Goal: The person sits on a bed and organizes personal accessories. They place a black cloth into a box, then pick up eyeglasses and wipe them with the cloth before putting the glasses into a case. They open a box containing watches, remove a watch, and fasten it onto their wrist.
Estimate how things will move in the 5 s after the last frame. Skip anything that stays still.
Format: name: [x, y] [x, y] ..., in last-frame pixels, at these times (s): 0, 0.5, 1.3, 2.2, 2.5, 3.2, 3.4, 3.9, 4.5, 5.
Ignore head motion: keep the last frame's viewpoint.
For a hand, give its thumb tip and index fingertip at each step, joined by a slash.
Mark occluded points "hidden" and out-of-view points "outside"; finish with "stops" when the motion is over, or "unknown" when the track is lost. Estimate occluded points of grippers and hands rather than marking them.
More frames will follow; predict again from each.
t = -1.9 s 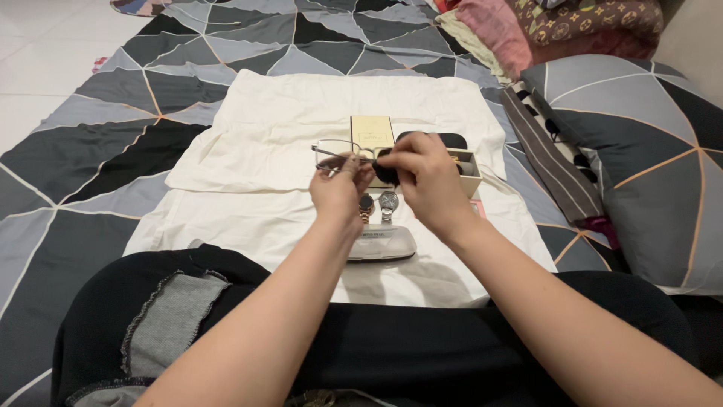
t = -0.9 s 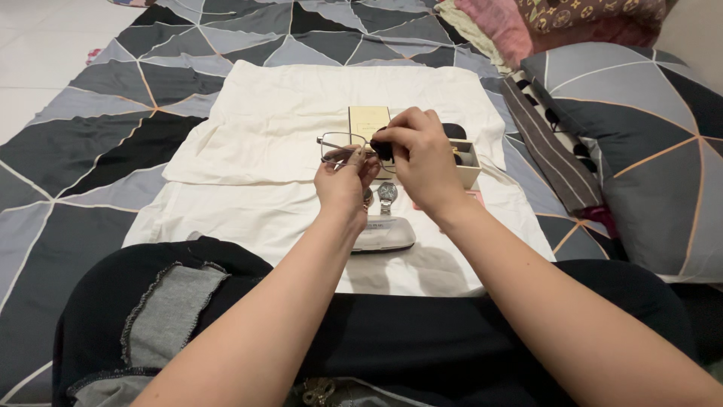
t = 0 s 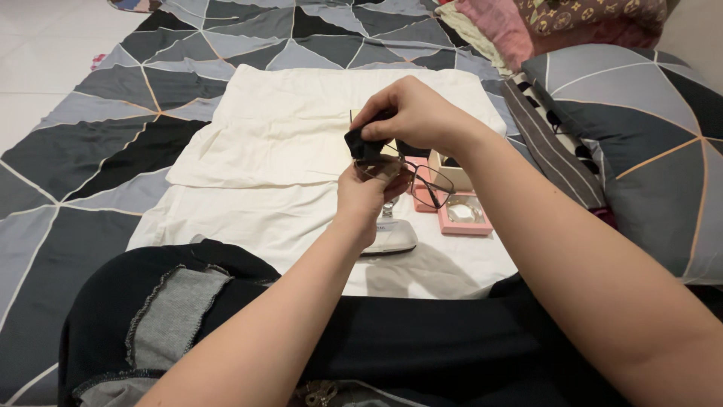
metal-framed eyeglasses: [401, 170] [390, 170] [380, 162] [370, 158] [364, 157] [358, 156] [366, 158] [354, 153] [358, 158] [354, 162]
black cleaning cloth: [365, 142] [385, 153] [405, 162] [408, 156] [399, 177] [395, 176] [395, 160] [390, 170] [389, 171] [393, 179]
left hand: [395, 166]/[394, 164] [381, 162]/[382, 159] [375, 157]/[373, 154] [368, 158]/[365, 158] [359, 158]/[354, 161] [353, 157]/[348, 159] [362, 159]/[357, 160] [349, 156]/[345, 155] [354, 160]/[351, 160] [355, 167]/[351, 167]
right hand: [369, 137]/[358, 129] [385, 147]/[375, 141] [402, 158]/[394, 159] [409, 154]/[404, 146] [406, 178]/[397, 170] [412, 178]/[393, 165] [409, 158]/[393, 147] [406, 172]/[388, 156] [400, 178]/[381, 163] [404, 177]/[391, 167]

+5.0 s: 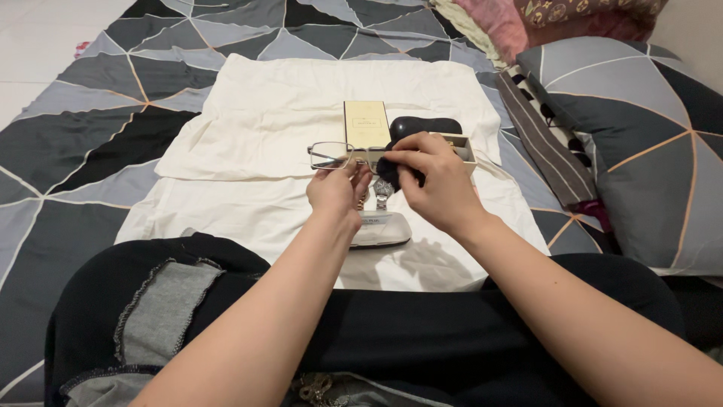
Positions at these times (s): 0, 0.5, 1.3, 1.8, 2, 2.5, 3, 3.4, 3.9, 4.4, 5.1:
metal-framed eyeglasses: [351, 155] [347, 157] [364, 158] [367, 158] [355, 167] [366, 164] [361, 155] [364, 157] [357, 157] [354, 158] [353, 164]
black cleaning cloth: [391, 171] [367, 173] [371, 140] [361, 135] [342, 145] [354, 146] [367, 145] [361, 147] [357, 152] [341, 135] [343, 148]
left hand: [353, 160]/[348, 160] [360, 169]/[360, 165] [370, 162]/[366, 161] [370, 157]/[369, 156] [377, 158]/[373, 159] [373, 162]/[370, 159] [359, 156]/[357, 151] [367, 156]/[366, 149] [364, 161]/[363, 153] [370, 153]/[367, 152] [370, 154]/[371, 151]
right hand: [401, 169]/[389, 159] [367, 165]/[356, 160] [367, 141]/[361, 136] [357, 135]/[353, 130] [342, 149]/[336, 144] [353, 146]/[348, 139] [365, 145]/[362, 137] [361, 142]/[356, 134] [355, 149]/[352, 142] [337, 132]/[333, 126] [338, 147]/[336, 140]

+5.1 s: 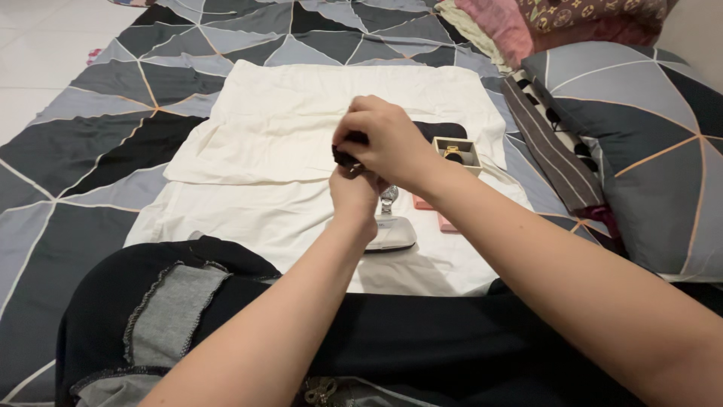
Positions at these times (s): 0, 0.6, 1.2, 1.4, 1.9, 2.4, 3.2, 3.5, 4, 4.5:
metal-framed eyeglasses: [357, 165] [352, 147] [348, 148] [351, 152] [353, 155] [361, 147] [362, 153] [363, 157] [358, 154] [358, 152]
black cleaning cloth: [347, 149] [399, 155] [387, 162] [384, 158] [408, 170] [407, 175] [412, 185] [400, 172] [393, 173] [395, 177]
left hand: [374, 155]/[375, 151] [346, 147]/[343, 146] [342, 149]/[338, 150] [344, 151]/[342, 151] [350, 157]/[345, 156] [359, 150]/[358, 146] [361, 157]/[357, 156] [366, 157]/[364, 159] [360, 157]/[355, 159] [356, 157]/[354, 155]
right hand: [342, 148]/[341, 141] [403, 152]/[398, 145] [392, 161]/[386, 156] [387, 155]/[384, 148] [399, 159]/[392, 158] [392, 166]/[383, 162] [400, 179]/[393, 165] [387, 161]/[384, 153] [383, 164]/[379, 153] [388, 170]/[385, 156]

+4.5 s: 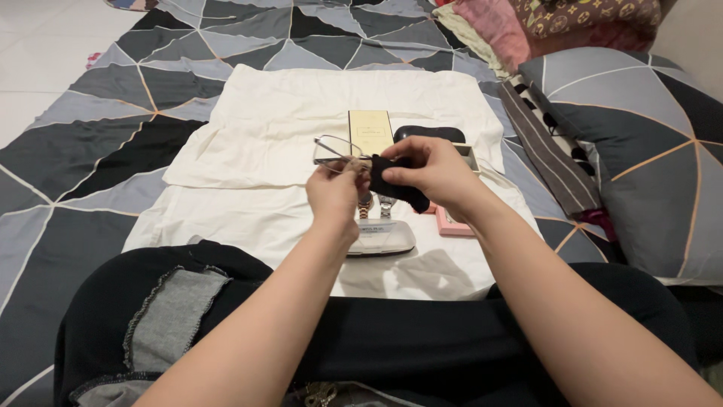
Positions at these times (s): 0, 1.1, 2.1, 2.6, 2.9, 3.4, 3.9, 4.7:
metal-framed eyeglasses: [358, 157] [361, 147] [390, 158] [386, 166] [403, 183] [389, 176] stops
black cleaning cloth: [395, 182] [403, 166] [404, 137] [399, 156] [384, 152] [388, 160] [386, 162] [390, 157]
left hand: [356, 162]/[354, 161] [356, 147]/[352, 147] [382, 154]/[382, 154] [380, 170]/[379, 162] [396, 178]/[392, 173] [379, 176]/[375, 170] [373, 170]/[372, 167] [379, 170]/[374, 164]
right hand: [388, 175]/[385, 162] [398, 161]/[394, 146] [404, 121]/[398, 120] [389, 154]/[389, 145] [370, 150]/[371, 139] [380, 163]/[374, 142] [373, 166]/[369, 145] [375, 154]/[377, 142]

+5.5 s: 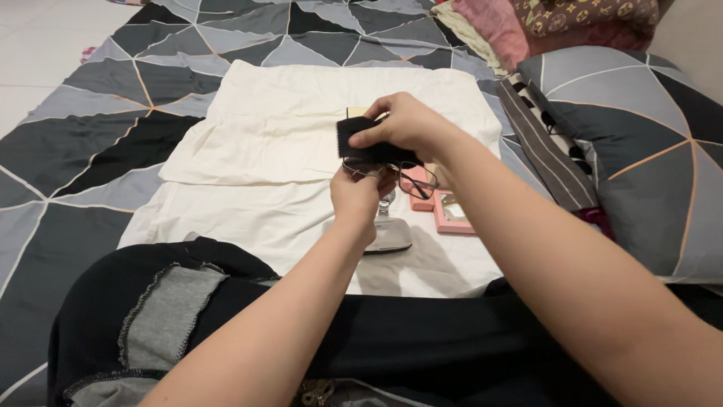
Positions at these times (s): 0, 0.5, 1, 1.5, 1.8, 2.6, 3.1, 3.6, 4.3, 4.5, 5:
metal-framed eyeglasses: [390, 171] [377, 165] [387, 172] [359, 153] [355, 148] [348, 146] [347, 147] [347, 146] [349, 157] [353, 146] [358, 153]
black cleaning cloth: [371, 140] [379, 149] [360, 151] [391, 151] [408, 134] [377, 153] [373, 149] [367, 149] [336, 130] [361, 131] [342, 128]
left hand: [381, 167]/[376, 162] [369, 162]/[363, 157] [379, 166]/[375, 161] [354, 152]/[351, 152] [349, 147]/[346, 149] [344, 145]/[335, 147] [345, 147]/[338, 148] [346, 144]/[339, 147] [368, 148]/[364, 152] [358, 149]/[353, 147] [369, 151]/[367, 153]
right hand: [356, 145]/[364, 128] [366, 148]/[372, 143] [344, 149]/[354, 149] [385, 140]/[383, 142] [419, 132]/[406, 117] [389, 162]/[379, 151] [385, 162]/[378, 153] [382, 160]/[373, 153] [352, 133]/[337, 128] [375, 136]/[360, 131] [359, 131]/[343, 123]

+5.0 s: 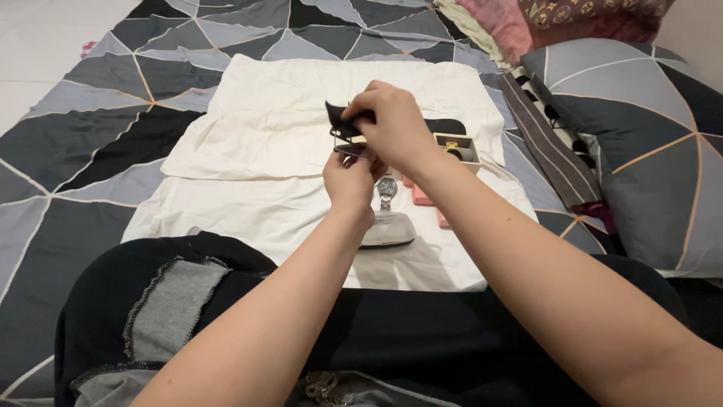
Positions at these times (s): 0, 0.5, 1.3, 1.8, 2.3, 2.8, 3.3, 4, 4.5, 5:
metal-framed eyeglasses: [360, 146] [359, 151] [355, 150] [366, 146] [352, 154] [350, 143] [357, 147] [388, 156] [381, 157] [357, 155]
black cleaning cloth: [345, 121] [342, 126] [338, 119] [355, 120] [335, 142] [393, 137] [388, 139] [357, 131] [378, 141] [395, 153]
left hand: [371, 144]/[369, 146] [374, 148]/[370, 147] [373, 150]/[369, 148] [373, 149]/[370, 147] [361, 146]/[361, 141] [342, 143]/[336, 145] [351, 145]/[345, 147] [373, 153]/[371, 150] [371, 156]/[369, 154] [353, 155]/[350, 157]
right hand: [361, 124]/[346, 116] [357, 125]/[342, 121] [355, 128]/[338, 128] [366, 121]/[351, 115] [352, 142]/[335, 138] [400, 141]/[392, 131] [400, 142]/[388, 132] [358, 129]/[346, 124] [373, 139]/[362, 135] [404, 152]/[391, 146]

